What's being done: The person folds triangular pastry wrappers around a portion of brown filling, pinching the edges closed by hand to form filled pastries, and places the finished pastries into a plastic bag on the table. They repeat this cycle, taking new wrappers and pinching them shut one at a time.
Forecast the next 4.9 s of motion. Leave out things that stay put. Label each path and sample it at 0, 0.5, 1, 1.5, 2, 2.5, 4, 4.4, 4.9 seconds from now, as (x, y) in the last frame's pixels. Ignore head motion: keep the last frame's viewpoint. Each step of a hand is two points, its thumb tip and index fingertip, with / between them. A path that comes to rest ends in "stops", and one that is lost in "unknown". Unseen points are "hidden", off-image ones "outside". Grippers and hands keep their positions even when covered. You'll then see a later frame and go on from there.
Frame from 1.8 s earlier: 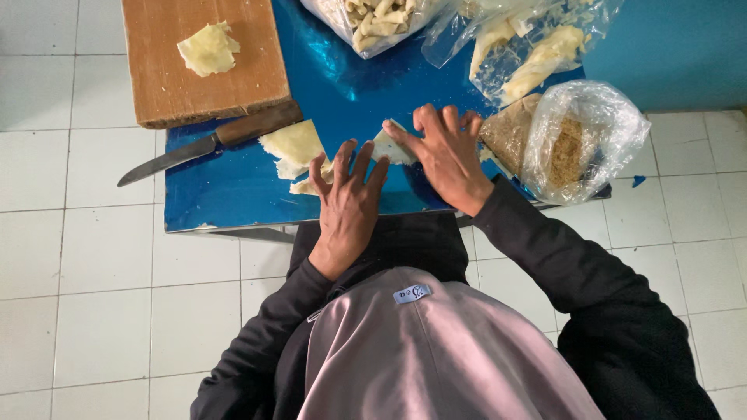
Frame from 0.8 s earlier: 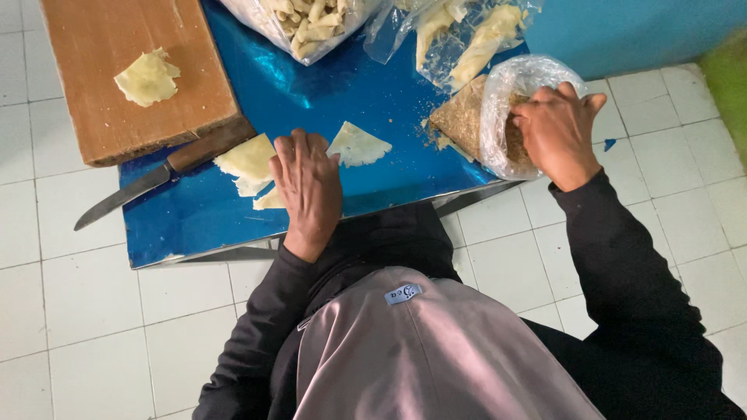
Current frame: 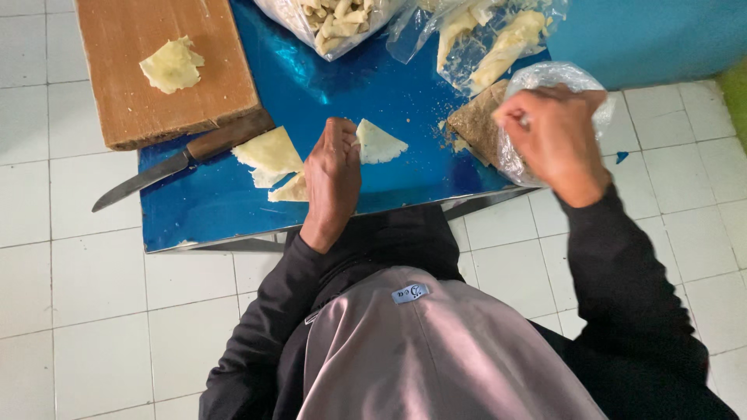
thin triangular pastry wrapper: (377, 144) (378, 140) (383, 138) (380, 135) (377, 134) (373, 135) (370, 126) (370, 123) (368, 111)
left hand: (354, 146)/(351, 132) (371, 149)/(364, 127) (374, 157)/(372, 143) (371, 150)/(371, 143) (363, 142)/(368, 136) (370, 146)/(369, 137) (365, 134)/(362, 124) (360, 125)/(361, 117) (320, 139)/(322, 123)
right hand: (495, 119)/(500, 123) (391, 147)/(378, 142) (418, 157)/(406, 147) (406, 137)/(401, 131) (389, 147)/(387, 136) (385, 144)/(379, 136) (377, 132)/(383, 123) (379, 127)/(379, 118) (384, 120)/(364, 101)

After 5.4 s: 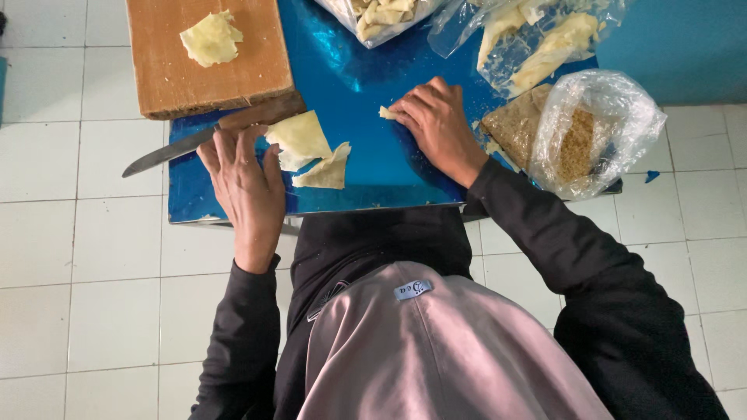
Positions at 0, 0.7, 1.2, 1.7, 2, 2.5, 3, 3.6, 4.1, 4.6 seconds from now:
stack of triangular pastry wrappers: (299, 139) (299, 139) (311, 118) (469, 116) (457, 133) (399, 129) (372, 134) (360, 133) (362, 138) (362, 143)
narrow torn pastry wrapper piece: (326, 171) (326, 171) (326, 171) (317, 155) (287, 151) (268, 156) stops
left hand: (276, 151)/(265, 129) (283, 132)/(275, 130) (297, 142)/(275, 120) (315, 160)/(305, 155) (283, 151)/(274, 144) (379, 152)/(371, 122) (353, 133)/(365, 139) (372, 137)/(364, 125) (376, 144)/(368, 132) (365, 141)/(365, 139)
right hand: (396, 118)/(396, 114) (360, 52)/(353, 38) (324, 118)/(321, 97) (469, 129)/(471, 113) (462, 135)/(462, 123) (407, 130)/(402, 107) (373, 146)/(386, 120) (386, 140)/(383, 135) (385, 140)/(382, 140) (390, 139)/(386, 144)

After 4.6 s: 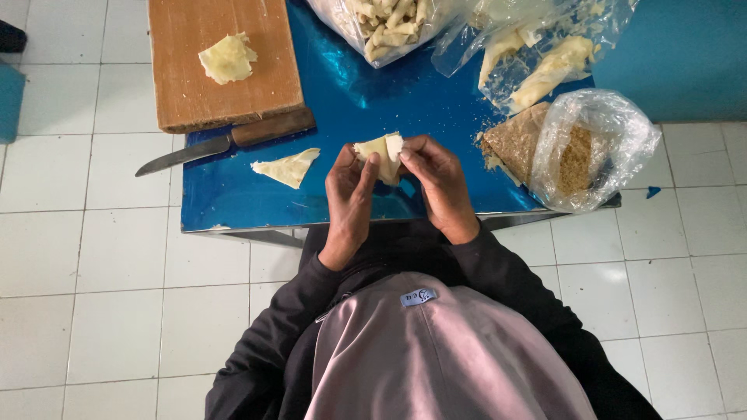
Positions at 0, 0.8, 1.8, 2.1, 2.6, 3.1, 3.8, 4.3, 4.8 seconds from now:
stack of triangular pastry wrappers: (377, 156) (371, 156) (362, 165) (345, 161) stops
thin triangular pastry wrapper: (394, 146) (405, 148) (418, 163) stops
left hand: (377, 155)/(377, 153) (355, 150)/(356, 145) (343, 152)/(345, 135) (354, 160)/(348, 142) (390, 187)/(392, 164) (406, 199)/(404, 166) (406, 202)/(402, 170) (392, 171)/(380, 163) (388, 169)/(389, 156)
right hand: (401, 153)/(397, 157) (433, 146)/(424, 144) (532, 75)/(507, 71) (541, 61)/(510, 50) (540, 57)/(508, 70) (450, 158)/(422, 148) (470, 155)/(431, 136) (598, 170)/(579, 168) (574, 166)/(576, 171)

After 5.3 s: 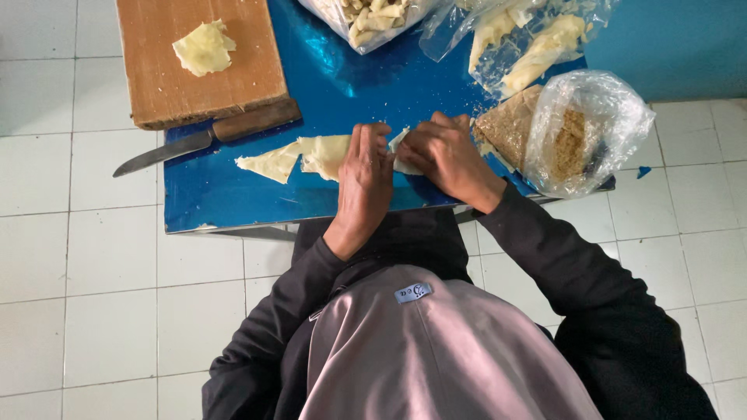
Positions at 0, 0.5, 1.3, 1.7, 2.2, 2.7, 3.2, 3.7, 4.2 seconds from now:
left hand: (389, 156)/(387, 130) (403, 177)/(399, 142) (396, 174)/(404, 146) (403, 179)/(407, 146) (409, 182)/(407, 151) (402, 154)/(406, 154) (401, 159)/(405, 151) (401, 150)/(397, 146) (399, 153)/(395, 143)
right hand: (402, 158)/(407, 154) (454, 165)/(418, 159) (455, 170)/(450, 155) (432, 162)/(434, 160) (424, 172)/(426, 167) (425, 160)/(417, 155) (415, 164)/(415, 156) (412, 160)/(414, 154) (414, 154)/(418, 147)

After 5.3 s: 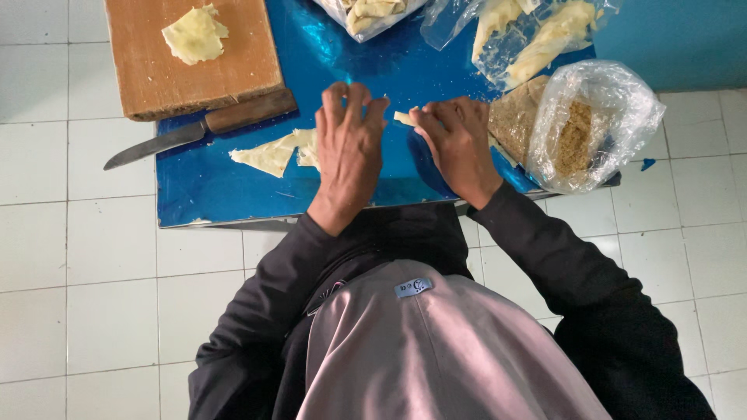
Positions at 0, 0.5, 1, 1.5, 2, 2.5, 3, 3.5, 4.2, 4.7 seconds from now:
stack of triangular pastry wrappers: (307, 147) (307, 147) (307, 147) (319, 155) (325, 136) (314, 136) (308, 144) (308, 144) (325, 149) (321, 140)
thin ragged pastry wrapper: hidden hidden hidden hidden (353, 119) (436, 106) (394, 157) (388, 127) (414, 123) (414, 123)
left hand: (378, 125)/(382, 101) (306, 140)/(302, 121) (298, 157)/(289, 141) (304, 162)/(304, 156) (328, 141)/(300, 125) (311, 142)/(280, 124) (312, 153)/(296, 123) (286, 143)/(280, 137) (327, 138)/(318, 134) (295, 136)/(287, 134)

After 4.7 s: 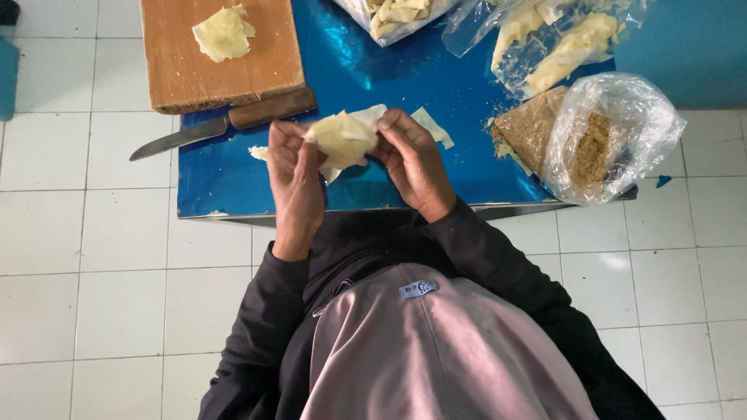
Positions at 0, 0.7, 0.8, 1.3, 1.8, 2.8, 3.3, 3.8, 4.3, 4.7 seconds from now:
thin triangular pastry wrapper: (369, 119) (370, 122) (379, 122) (441, 120) (418, 129) (425, 134) stops
left hand: (314, 135)/(306, 134) (333, 129)/(325, 139) (324, 131)/(315, 139) (330, 138)/(323, 112) (403, 165)/(410, 143) (406, 156)/(402, 130) (410, 164)/(412, 133) (414, 179)/(415, 146) stops
right hand: (386, 122)/(380, 127) (382, 127)/(377, 131) (400, 121)/(395, 123) (461, 121)/(460, 110) (439, 123)/(437, 116) (543, 40)/(515, 38) (534, 60)/(494, 71) (472, 124)/(434, 109) (470, 118)/(425, 100) (563, 107)/(538, 102)

